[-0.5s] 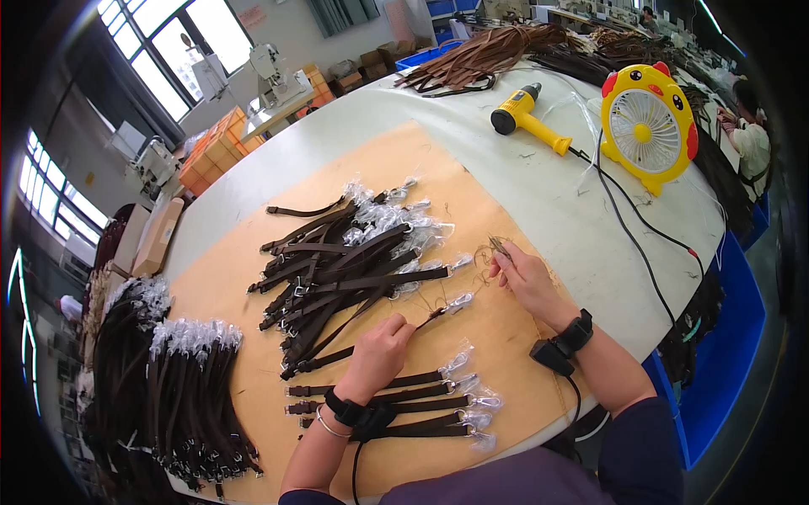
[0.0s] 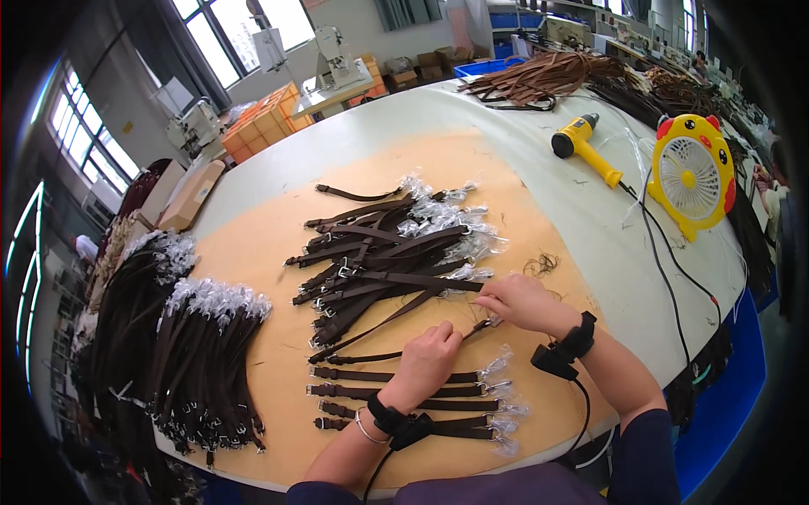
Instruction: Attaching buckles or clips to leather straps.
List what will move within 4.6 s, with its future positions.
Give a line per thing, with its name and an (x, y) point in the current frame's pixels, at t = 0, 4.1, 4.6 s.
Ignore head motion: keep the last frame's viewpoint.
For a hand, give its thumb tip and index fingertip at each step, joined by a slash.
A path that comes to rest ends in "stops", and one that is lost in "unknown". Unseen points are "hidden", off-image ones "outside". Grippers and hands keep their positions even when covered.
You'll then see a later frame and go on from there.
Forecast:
dark leather strap with wrapped clip: (411, 353) (398, 348) (393, 346)
left hand: (449, 349)/(454, 343) (509, 322)/(515, 311) (496, 328)/(513, 312)

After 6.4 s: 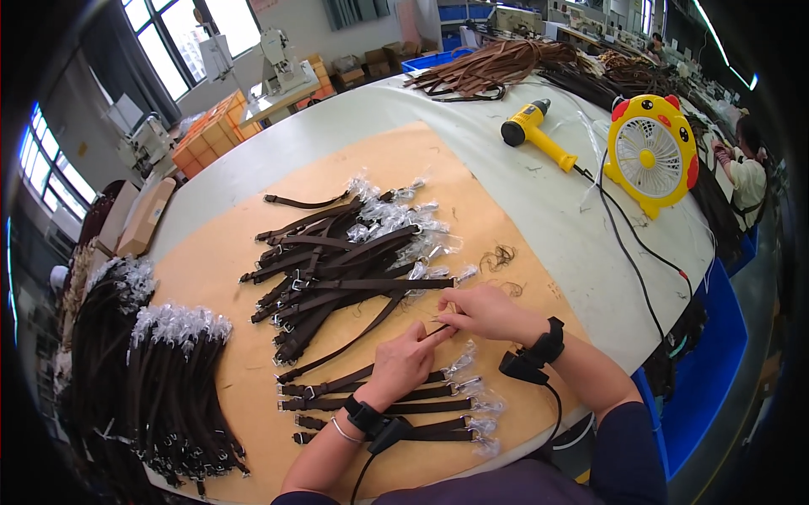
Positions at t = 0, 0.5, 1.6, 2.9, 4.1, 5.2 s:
metal thread snips: hidden (481, 315) (454, 314) (448, 324) (447, 327) (445, 335)
left hand: (430, 347)/(454, 327) (418, 343)/(421, 325) (425, 320)/(424, 319) (432, 321)/(426, 321) (430, 323)/(425, 322) (425, 335)/(422, 333)
right hand: (442, 311)/(445, 305) (474, 324)/(477, 312) (449, 326)/(444, 310) (457, 335)/(452, 320) (456, 337)/(450, 323) (453, 341)/(447, 330)

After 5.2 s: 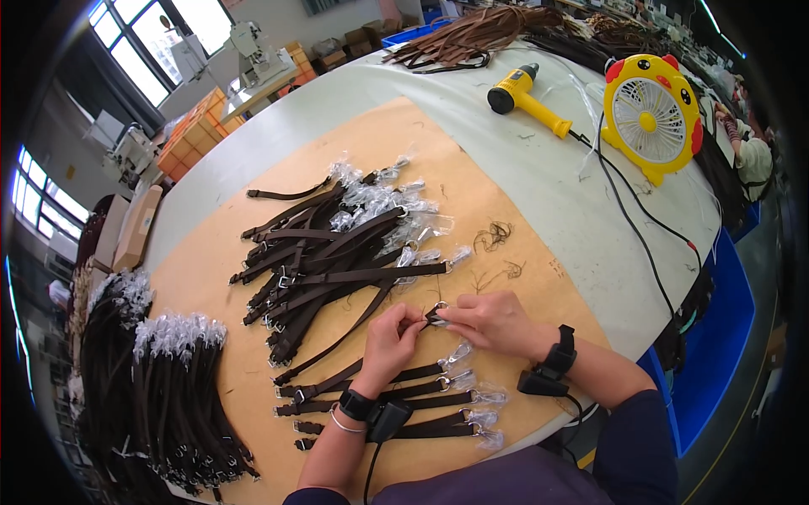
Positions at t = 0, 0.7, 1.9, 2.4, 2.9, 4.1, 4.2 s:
metal thread snips: (441, 323) (439, 320) (446, 334) (439, 319) (472, 294) (456, 326) (457, 326)
dark leather strap with wrapped clip: (368, 361) (369, 360) (369, 359) (359, 337) (377, 354) (379, 362) (380, 362)
left hand: (422, 323)/(418, 321) (422, 324)/(418, 321) (412, 325)/(407, 313) (409, 313)/(407, 304) (422, 339)/(434, 318) (438, 321)/(434, 319) (438, 322)/(434, 319)
right hand: (450, 329)/(444, 318) (447, 326)/(444, 318) (453, 338)/(437, 324) (457, 325)/(439, 310) (470, 299)/(464, 284) (465, 334)/(461, 320) (465, 334)/(460, 320)

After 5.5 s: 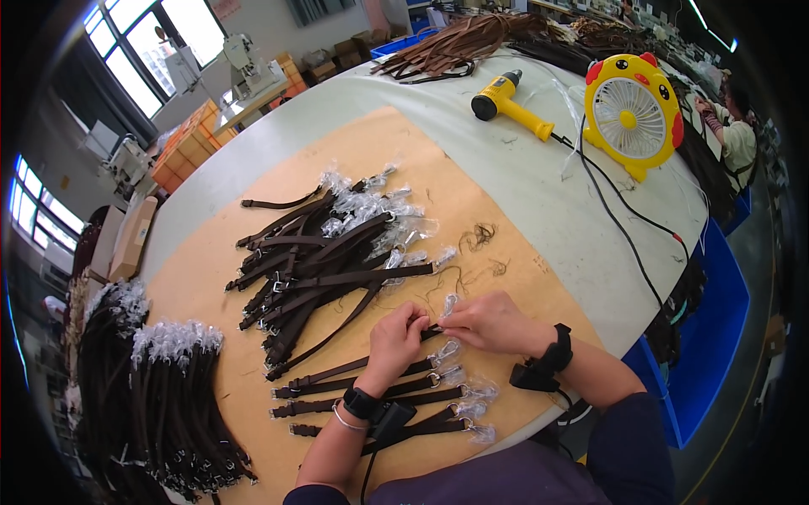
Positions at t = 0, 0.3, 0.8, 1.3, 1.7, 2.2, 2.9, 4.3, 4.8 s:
metal thread snips: (441, 328) (478, 280) (400, 286) (466, 250) (434, 320) (442, 264) (434, 307) (429, 316) (429, 316)
dark leather strap with wrapped clip: (372, 360) (380, 356) (380, 356) (373, 372) (360, 386) stops
dark leather strap with wrapped clip: (358, 276) (358, 276) (358, 276) (358, 276) (358, 276) (352, 277) (355, 341) (359, 347) (358, 348)
left hand: (422, 318)/(420, 316) (402, 311)/(416, 299) (385, 339)/(401, 316) (371, 378)/(374, 367) outside (391, 419)/(408, 405) (333, 351)/(339, 331) (410, 327)/(408, 315) unknown
right hand: (450, 333)/(445, 324) (463, 288)/(461, 276) (398, 292)/(400, 304) (470, 258)/(476, 260) (435, 328)/(442, 327) (435, 277)/(435, 263) (432, 316)/(425, 301) (444, 322)/(431, 308) (441, 322)/(430, 310)

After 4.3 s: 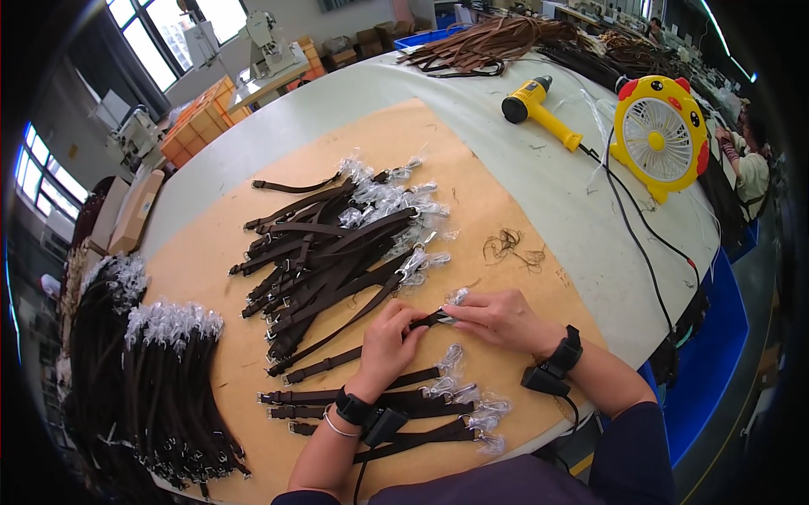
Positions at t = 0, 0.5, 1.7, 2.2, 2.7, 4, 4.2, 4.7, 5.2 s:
metal thread snips: (447, 319) (447, 320) (443, 323) (442, 323) (446, 321) (443, 319) (441, 319) (477, 294) (469, 301)
right hand: (462, 327)/(450, 312) (459, 327)/(449, 313) (456, 330)/(449, 318) (451, 331)/(445, 320) (457, 330)/(448, 315) (453, 327)/(451, 319) (450, 326)/(449, 321) (461, 302)/(461, 279) (462, 310)/(460, 293)

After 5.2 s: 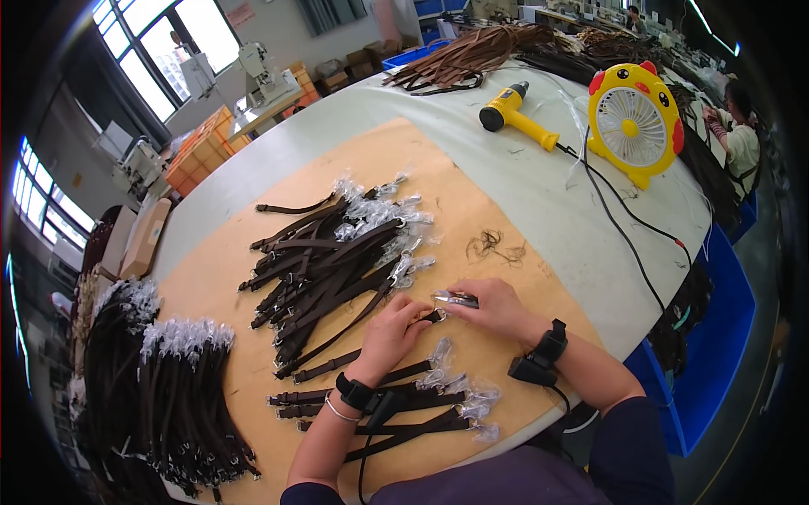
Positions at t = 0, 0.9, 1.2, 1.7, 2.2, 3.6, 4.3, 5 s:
metal thread snips: (456, 299) (436, 321) (435, 320) (439, 318) (435, 322) (504, 267) (500, 290) hidden
dark leather strap with wrapped clip: (372, 348) (370, 351) (369, 351) (371, 350) (371, 350) (385, 366) hidden hidden
small bunch of dark leather straps: (396, 405) (396, 405) (396, 405) (396, 405) (396, 405) (396, 405) (395, 385) (164, 409)
left hand: (426, 323)/(424, 308) (418, 319)/(419, 316) (417, 326)/(420, 321) (420, 318)/(421, 316) (422, 317)/(420, 314) (373, 425)/(360, 373) (340, 416)/(336, 394) (186, 385)/(175, 378)
right hand: (450, 307)/(448, 292) (445, 329)/(450, 320) (443, 327)/(451, 319) (445, 327)/(449, 320) (445, 328)/(446, 320) (505, 273)/(502, 263) (497, 298)/(494, 282) (440, 317)/(430, 306)

